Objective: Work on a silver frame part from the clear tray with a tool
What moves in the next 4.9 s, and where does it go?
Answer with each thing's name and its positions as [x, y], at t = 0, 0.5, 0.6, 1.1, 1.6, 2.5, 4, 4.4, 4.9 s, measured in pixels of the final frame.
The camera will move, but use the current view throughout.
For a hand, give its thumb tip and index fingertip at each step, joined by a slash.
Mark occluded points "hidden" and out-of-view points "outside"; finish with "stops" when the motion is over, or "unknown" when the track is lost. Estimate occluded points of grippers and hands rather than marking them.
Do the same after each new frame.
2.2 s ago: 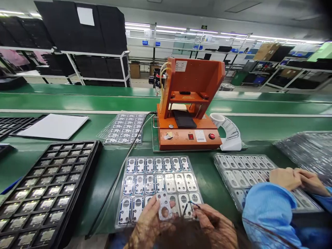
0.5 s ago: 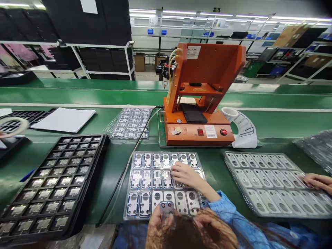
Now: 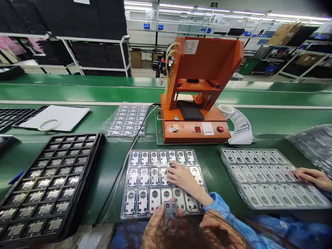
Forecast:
silver metal frame part: [171, 214] [177, 217] [177, 216] [176, 211] [179, 213] [181, 213] [182, 214] [182, 215] [181, 219]
black tweezers: hidden [204, 206] [204, 203] [208, 208] [213, 211] [203, 201] [206, 202] stops
dark blue adhesive gasket: hidden [184, 211] [185, 211] [182, 209] [187, 217] [182, 215] [184, 216] [184, 217] [182, 219]
left hand: [170, 208]/[170, 201] [162, 202]/[175, 201] [161, 201]/[177, 200] [161, 195]/[179, 195] [160, 196]/[183, 195] [162, 195]/[180, 193] [163, 197]/[183, 195] [165, 197]/[183, 197] [151, 205]/[180, 203]

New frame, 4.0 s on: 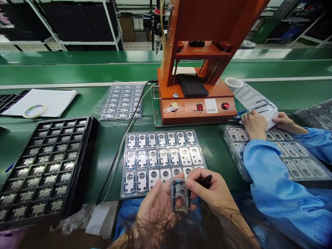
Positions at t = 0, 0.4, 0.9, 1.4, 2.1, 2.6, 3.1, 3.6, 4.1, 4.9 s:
black tweezers: [204, 182] [203, 182] [203, 182] [203, 182] [202, 183] [203, 185] [203, 186] [203, 187] stops
left hand: [159, 179]/[181, 176] [160, 180]/[181, 177] [150, 184]/[178, 182] [152, 181]/[181, 179] [163, 179]/[182, 175] [163, 181]/[181, 177] [156, 189]/[180, 179] [158, 192]/[178, 180] [157, 191]/[178, 179] [160, 189]/[182, 179]
right hand: [178, 189]/[186, 189] [177, 188]/[185, 189] [177, 189]/[184, 189] [178, 187]/[185, 188] [177, 186]/[184, 188] [180, 180]/[183, 189] stops

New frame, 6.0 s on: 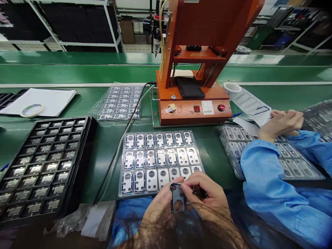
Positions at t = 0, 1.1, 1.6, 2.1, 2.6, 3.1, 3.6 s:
silver metal frame part: [178, 198] [176, 196] [175, 195] [177, 198] [175, 194] [172, 178] [163, 165]
black tweezers: [199, 192] [194, 205] [194, 206] [203, 198] [194, 190] [190, 171] [178, 165]
dark blue adhesive gasket: [178, 198] hidden hidden [177, 198] [175, 194] [172, 178] [163, 165]
left hand: [170, 193]/[177, 181] [173, 188]/[182, 187] [175, 188]/[184, 186] [170, 187]/[174, 185] [171, 184]/[177, 181] [166, 180]/[169, 184] [157, 169]/[160, 167]
right hand: [180, 182]/[181, 193] [178, 189]/[178, 194] [177, 191]/[178, 194] [186, 183]/[185, 189] [175, 181]/[177, 191] [173, 167]/[177, 174] [165, 164]/[168, 169]

